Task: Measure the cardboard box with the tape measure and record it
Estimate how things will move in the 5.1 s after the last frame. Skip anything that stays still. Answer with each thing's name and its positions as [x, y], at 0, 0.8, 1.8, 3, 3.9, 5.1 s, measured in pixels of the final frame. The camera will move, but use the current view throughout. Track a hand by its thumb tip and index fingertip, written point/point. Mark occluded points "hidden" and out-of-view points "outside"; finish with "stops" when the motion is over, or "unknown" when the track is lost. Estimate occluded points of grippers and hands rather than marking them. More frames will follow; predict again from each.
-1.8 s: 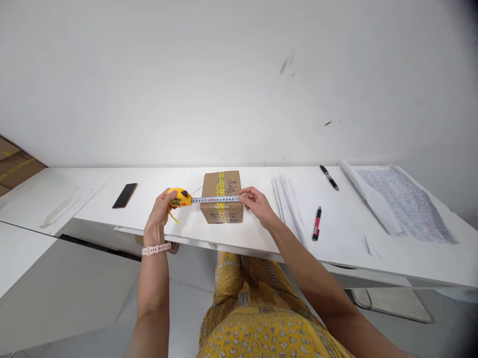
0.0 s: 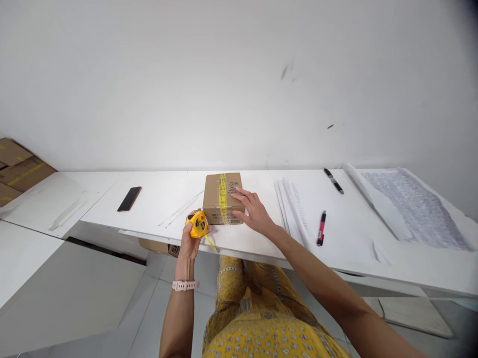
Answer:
yellow tape measure: [198, 225] [206, 216] [219, 204] [213, 247] [188, 279] [263, 200]
small cardboard box with yellow tape: [223, 198] [225, 210] [223, 203] [223, 203] [219, 215] [219, 205]
left hand: [192, 221]/[196, 213] [208, 217]/[205, 200] [223, 197]/[220, 190] [218, 244]/[217, 231] [179, 288]/[190, 251] [271, 204]/[269, 195]
right hand: [234, 210]/[231, 196] [231, 191]/[223, 190] [230, 185]/[216, 179] [224, 180]/[220, 179] [220, 218]/[213, 215] unknown

